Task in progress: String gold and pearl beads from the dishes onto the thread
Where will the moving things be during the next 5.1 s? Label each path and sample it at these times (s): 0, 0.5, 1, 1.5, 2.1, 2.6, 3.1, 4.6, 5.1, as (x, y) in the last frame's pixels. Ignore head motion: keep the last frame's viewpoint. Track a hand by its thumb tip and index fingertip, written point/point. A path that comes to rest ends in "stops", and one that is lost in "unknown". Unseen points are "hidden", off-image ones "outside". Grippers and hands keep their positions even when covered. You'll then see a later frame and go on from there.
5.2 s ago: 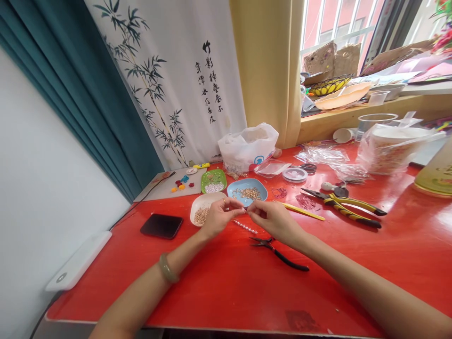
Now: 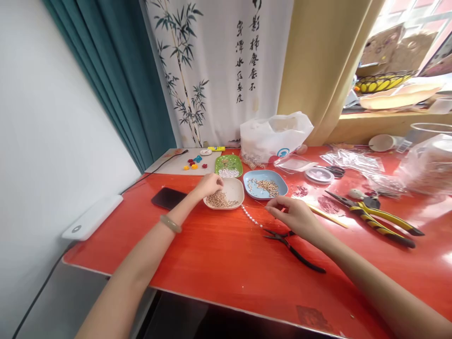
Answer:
left hand: (220, 189)/(223, 188) (226, 186)/(227, 187) (258, 192)/(257, 191) (259, 195)/(259, 192) (261, 198)/(259, 194) (260, 197)/(258, 193) (263, 199)/(260, 194) (215, 169)/(221, 166) (230, 170)/(229, 171)

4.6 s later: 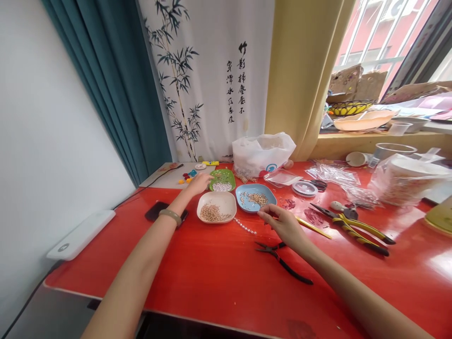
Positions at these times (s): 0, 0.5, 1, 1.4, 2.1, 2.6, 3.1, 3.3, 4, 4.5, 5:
white pearl bead: hidden hidden hidden (248, 200) (250, 207) (253, 210) (255, 211) (255, 212) hidden hidden hidden
left hand: (209, 183)/(215, 180) (223, 184)/(222, 184) (228, 174)/(229, 174) (246, 202)/(244, 199) (249, 206)/(246, 203) (252, 212)/(250, 209) (254, 212)/(253, 212) (255, 212)/(254, 214) (219, 193)/(220, 193) (225, 202)/(227, 203) (232, 196)/(231, 198)

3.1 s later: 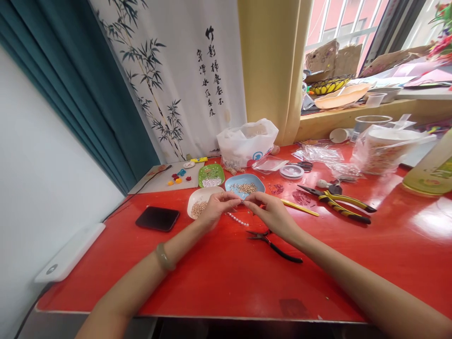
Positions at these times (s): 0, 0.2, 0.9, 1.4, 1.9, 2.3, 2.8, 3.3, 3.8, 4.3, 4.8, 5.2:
left hand: (240, 202)/(239, 202) (241, 202)/(241, 203) (207, 189)/(209, 189) (215, 197)/(218, 197) (220, 190)/(221, 191) (236, 200)/(235, 198) (238, 201)/(236, 199) (239, 203)/(238, 201) (239, 203)/(237, 202) (239, 203)/(238, 202) (239, 200)/(237, 202) (238, 200)/(236, 200)
right hand: (246, 203)/(246, 208) (245, 205)/(245, 209) (247, 204)/(248, 210) (245, 205)/(246, 211) (246, 205)/(247, 212) (249, 206)/(251, 213) (250, 208)/(252, 216) (250, 209)/(252, 216) (252, 209)/(253, 216) (250, 209)/(251, 216) (246, 206)/(246, 211) (248, 207)/(247, 213)

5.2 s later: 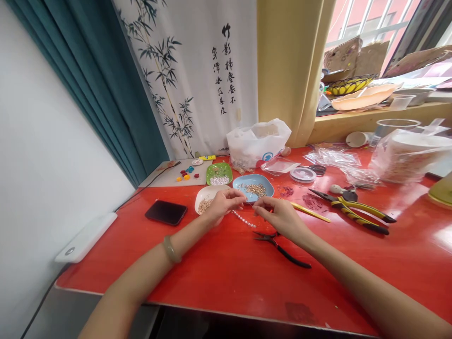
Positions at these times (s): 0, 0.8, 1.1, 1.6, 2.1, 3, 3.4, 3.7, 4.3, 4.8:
white pearl bead: hidden hidden hidden hidden (230, 181) (241, 201) (242, 202) (242, 202) (242, 203) (245, 205)
left hand: (247, 199)/(244, 200) (205, 170)/(209, 171) (206, 177)/(210, 177) (214, 181)/(216, 180) (228, 182)/(228, 180) (241, 203)/(239, 199) (242, 203)/(239, 199) (242, 203)/(239, 199) (242, 204)/(239, 200) (245, 206)/(242, 203)

